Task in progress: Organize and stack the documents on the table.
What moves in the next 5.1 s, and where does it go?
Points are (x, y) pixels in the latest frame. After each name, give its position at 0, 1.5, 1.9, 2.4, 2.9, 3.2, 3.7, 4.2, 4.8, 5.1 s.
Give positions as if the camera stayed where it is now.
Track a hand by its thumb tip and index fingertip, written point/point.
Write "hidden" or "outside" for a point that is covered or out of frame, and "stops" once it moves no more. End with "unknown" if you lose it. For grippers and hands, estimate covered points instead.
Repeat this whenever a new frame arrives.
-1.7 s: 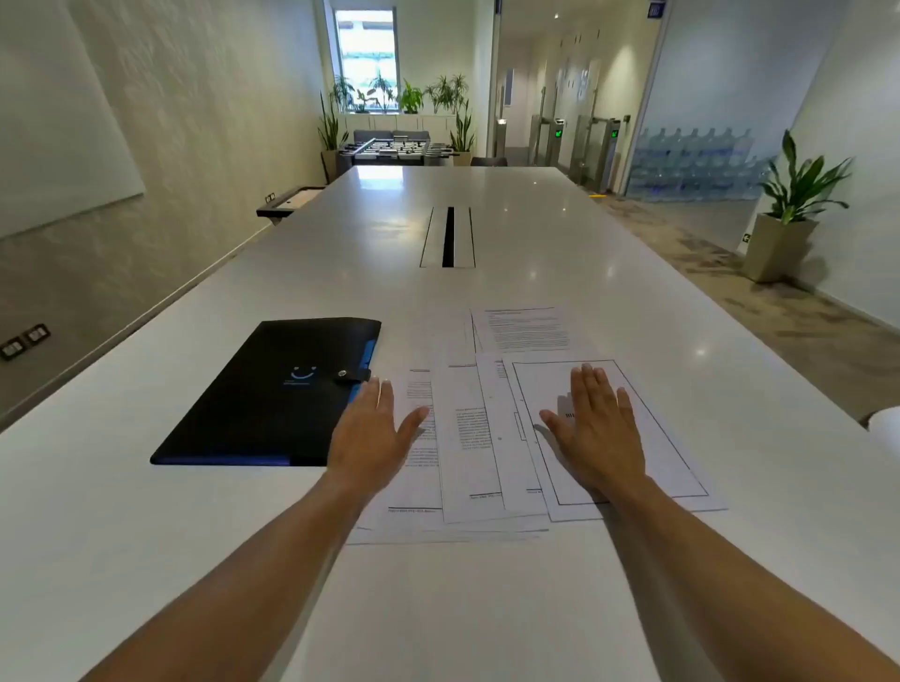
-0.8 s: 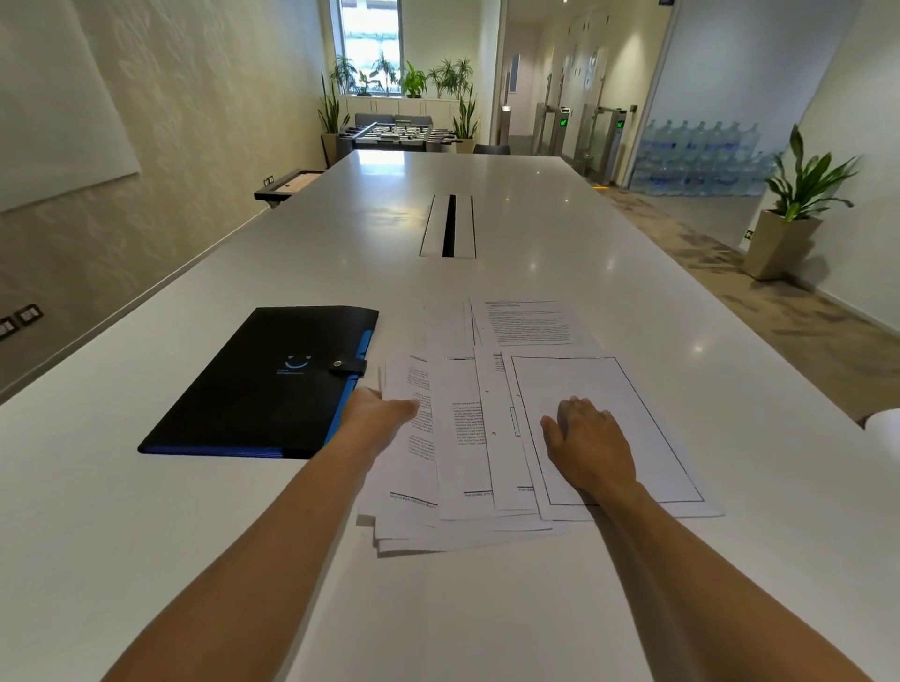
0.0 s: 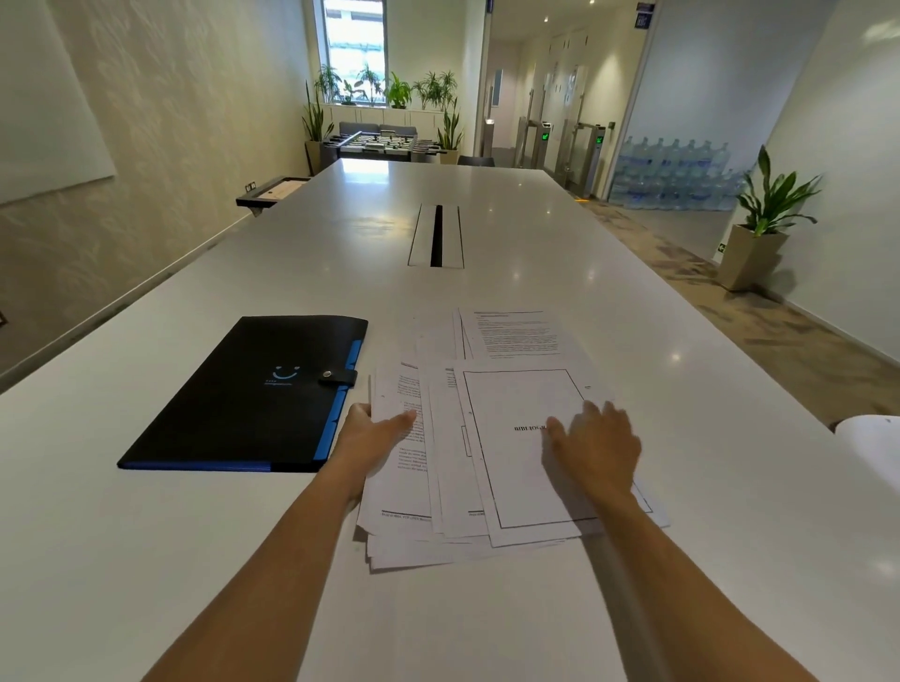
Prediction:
paper stack with Bibliography cover: (503, 453) (490, 302) (477, 350) (477, 346) (472, 300) (477, 326) (485, 340) (472, 385) (477, 371) (475, 373)
left hand: (413, 416)/(387, 410) (426, 319)/(399, 266) (440, 335)/(410, 307) (430, 324)/(416, 317) (417, 301)/(389, 316) (410, 331)/(383, 325) (398, 329)/(390, 312) (397, 357)/(376, 326) (404, 367)/(374, 335) (395, 368)/(367, 340)
right hand: (555, 419)/(584, 418) (541, 337)/(561, 293) (526, 385)/(546, 339) (528, 373)/(540, 334) (517, 394)/(531, 371) (557, 388)/(568, 359) (578, 356)/(583, 324) (562, 384)/(575, 357) stops

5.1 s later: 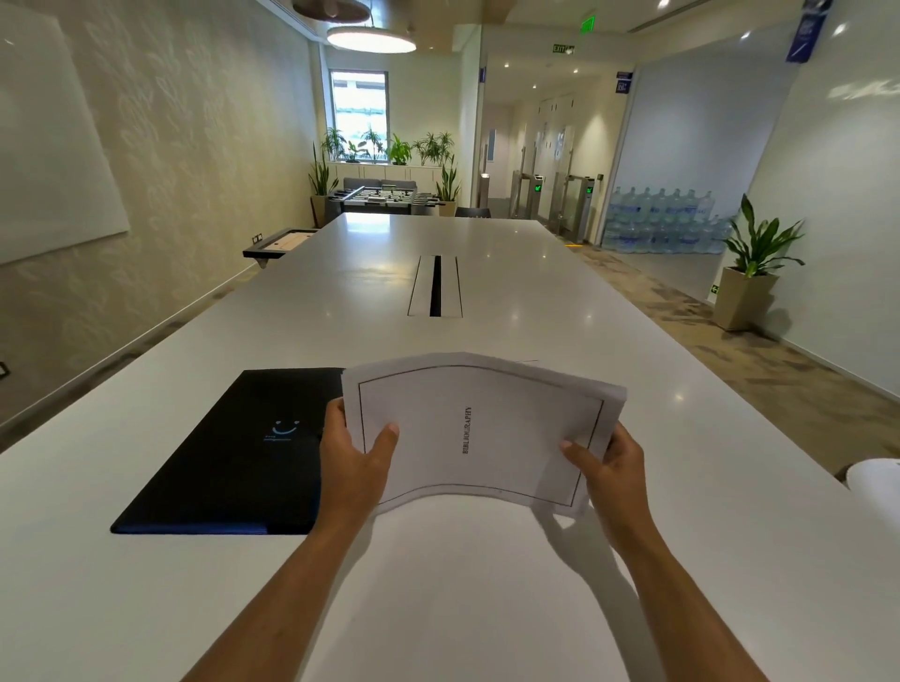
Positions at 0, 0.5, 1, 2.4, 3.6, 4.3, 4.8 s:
paper stack with Bibliography cover: (474, 429) (493, 410) (464, 379) (480, 412) (458, 517) (460, 540) (460, 540)
stack of printed text pages: (514, 388) (514, 388) (514, 388) (514, 388) (514, 388) (499, 378) (476, 360)
left hand: (394, 425)/(366, 398) (397, 408)/(385, 390) (431, 400)/(395, 394) (430, 432)/(414, 412) (413, 514)/(372, 475) (427, 401)/(404, 404) (447, 390)/(431, 390)
right hand: (562, 443)/(571, 415) (582, 425)/(589, 405) (529, 446)/(538, 419) (526, 458)/(540, 429) (524, 525)/(541, 513) (548, 419)/(588, 414) (522, 420)/(544, 404)

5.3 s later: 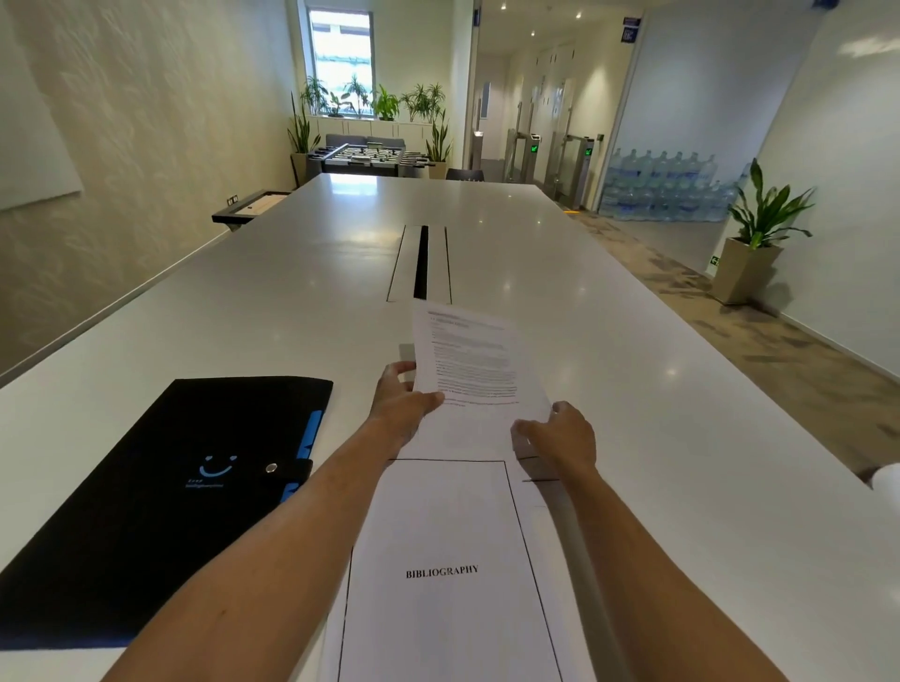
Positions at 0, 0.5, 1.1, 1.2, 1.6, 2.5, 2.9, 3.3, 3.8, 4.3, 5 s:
paper stack with Bibliography cover: (446, 577) (446, 577) (446, 577) (446, 577) (446, 577) (446, 577) (446, 577) (353, 585) (388, 474) (364, 576) (351, 463)
stack of printed text pages: (475, 382) (510, 280) (482, 376) (462, 450) (472, 447) (497, 532) (477, 594) (477, 595) (476, 596) (475, 597) (516, 571)
left hand: (443, 401)/(420, 369) (456, 305)/(425, 266) (382, 373)/(338, 315) (383, 401)/(354, 353) (387, 404)/(361, 371) (380, 504)/(345, 478) (357, 557)/(337, 502) (359, 543)/(344, 542) (393, 558)/(359, 523) (376, 539)/(340, 502) (291, 426)/(293, 423)
right hand: (518, 427)/(540, 421) (560, 344)/(567, 328) (552, 413)/(569, 365) (533, 452)/(552, 389) (537, 457)/(560, 405) (561, 515)/(562, 481) (545, 565)/(548, 535) (534, 550)/(547, 532) (535, 550)/(547, 543) (534, 552)/(548, 543) (583, 555)/(590, 528)

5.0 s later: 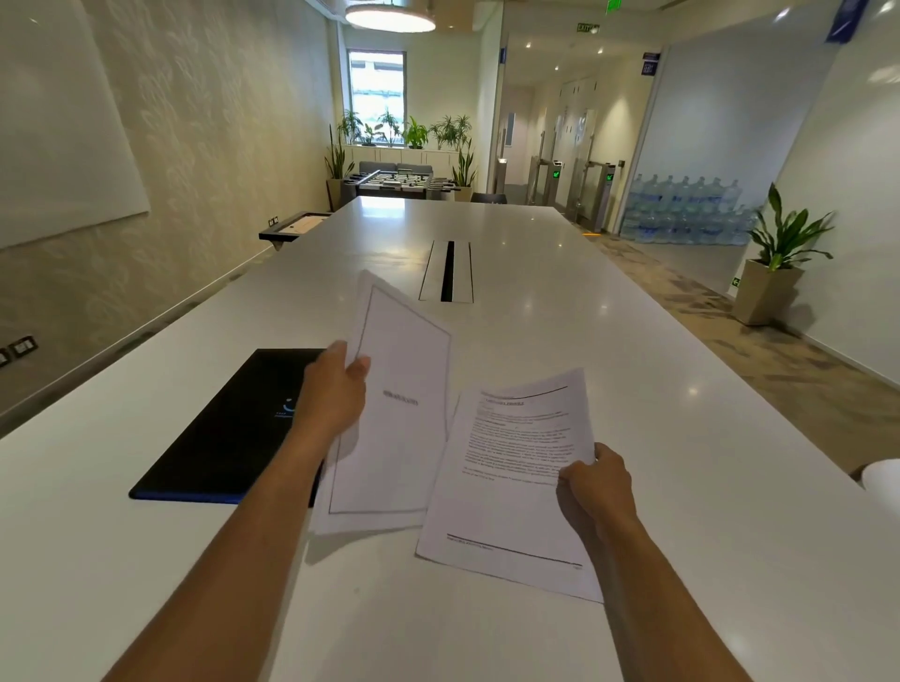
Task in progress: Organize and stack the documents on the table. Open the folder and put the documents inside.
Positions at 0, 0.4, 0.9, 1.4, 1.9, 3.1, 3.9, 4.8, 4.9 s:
paper stack with Bibliography cover: (395, 402) (428, 324) (480, 476) (488, 466) (499, 370) (495, 455) stops
stack of printed text pages: (516, 474) (503, 503) hidden hidden hidden hidden hidden hidden hidden
left hand: (364, 354)/(364, 355) (359, 282)/(366, 284) (426, 434)/(411, 431) (437, 424)/(414, 412) (446, 348)/(399, 291) (452, 438)/(435, 422) (314, 416)/(303, 396) (314, 417)/(307, 400) (327, 415)/(310, 400)
right hand: (567, 470)/(573, 451) (551, 467)/(558, 452) (560, 436)/(537, 460) (538, 458)/(537, 435) (547, 382)/(569, 349) (554, 467)/(555, 445) (351, 414)/(361, 398) (343, 400)/(350, 388) (355, 403)/(362, 377)

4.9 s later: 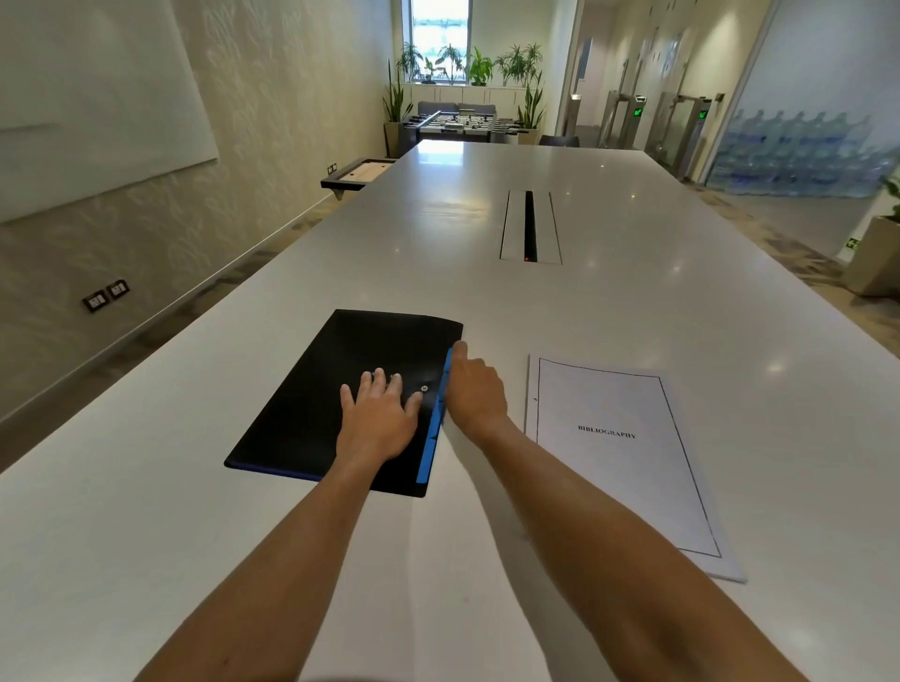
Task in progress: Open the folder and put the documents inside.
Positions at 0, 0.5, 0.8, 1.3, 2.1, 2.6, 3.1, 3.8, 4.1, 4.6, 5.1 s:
paper stack with Bibliography cover: (612, 446) (612, 446) (612, 446) (612, 446) (612, 446) (601, 443) (607, 448) (609, 448) (625, 401) (592, 385) (574, 398)
black and blue smiley folder: (357, 394) (362, 397) (361, 392) (371, 387) (396, 397) (418, 413) (427, 415) stops
left hand: (416, 391)/(396, 370) (440, 407)/(434, 377) (436, 398)/(434, 366) (428, 395)/(411, 320) (430, 368)/(443, 342) (529, 426)/(464, 414) (534, 454)/(475, 413) (536, 456)/(477, 418) (497, 435)/(471, 409) (474, 423)/(477, 395) (475, 409)/(484, 389)
right hand: (446, 378)/(455, 350) (470, 382)/(469, 375) (471, 376)/(468, 372) (479, 378)/(476, 372) (500, 354)/(516, 357) (659, 428)/(691, 432) (666, 444)/(684, 457) (680, 465)/(682, 451) (696, 432)/(692, 400) (666, 406)/(663, 372) (647, 420)/(645, 377)

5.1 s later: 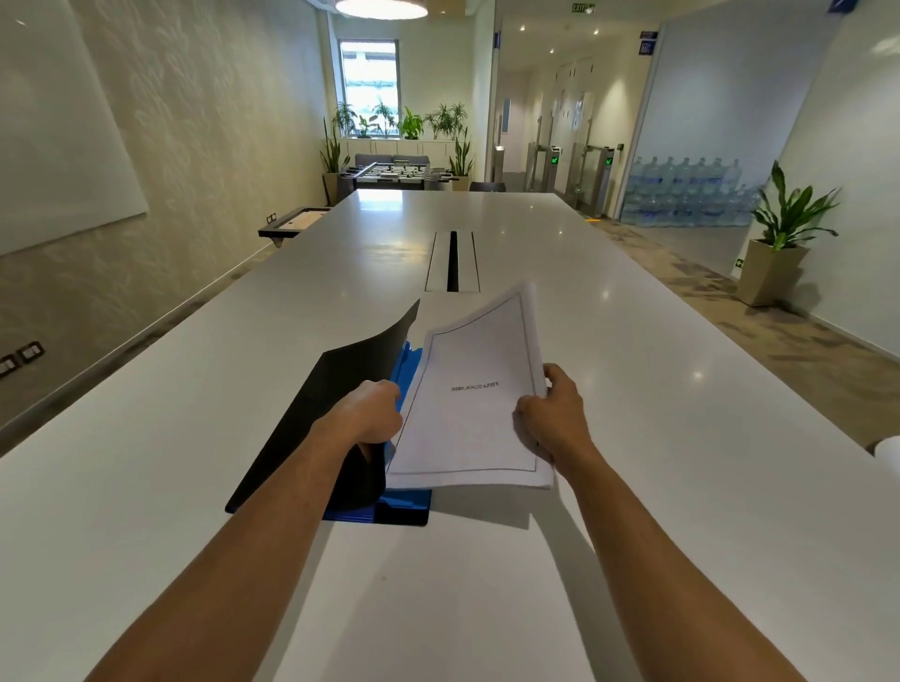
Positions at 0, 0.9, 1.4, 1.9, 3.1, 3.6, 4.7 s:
paper stack with Bibliography cover: (474, 397) (473, 503) hidden hidden hidden hidden hidden
black and blue smiley folder: (340, 425) (414, 440) (423, 441) (427, 440) (427, 440) (430, 438) (406, 329)
left hand: (391, 415)/(399, 398) (473, 414)/(471, 410) (501, 424)/(490, 385) (513, 440)/(479, 431) (488, 443)/(492, 418) (419, 441)/(386, 414) (360, 334)/(366, 318)
right hand: (527, 406)/(525, 372) (455, 445)/(460, 422) (492, 424)/(511, 400) (511, 411)/(510, 409) (490, 437)/(491, 427) (500, 455)/(521, 461) (449, 346)/(464, 338)

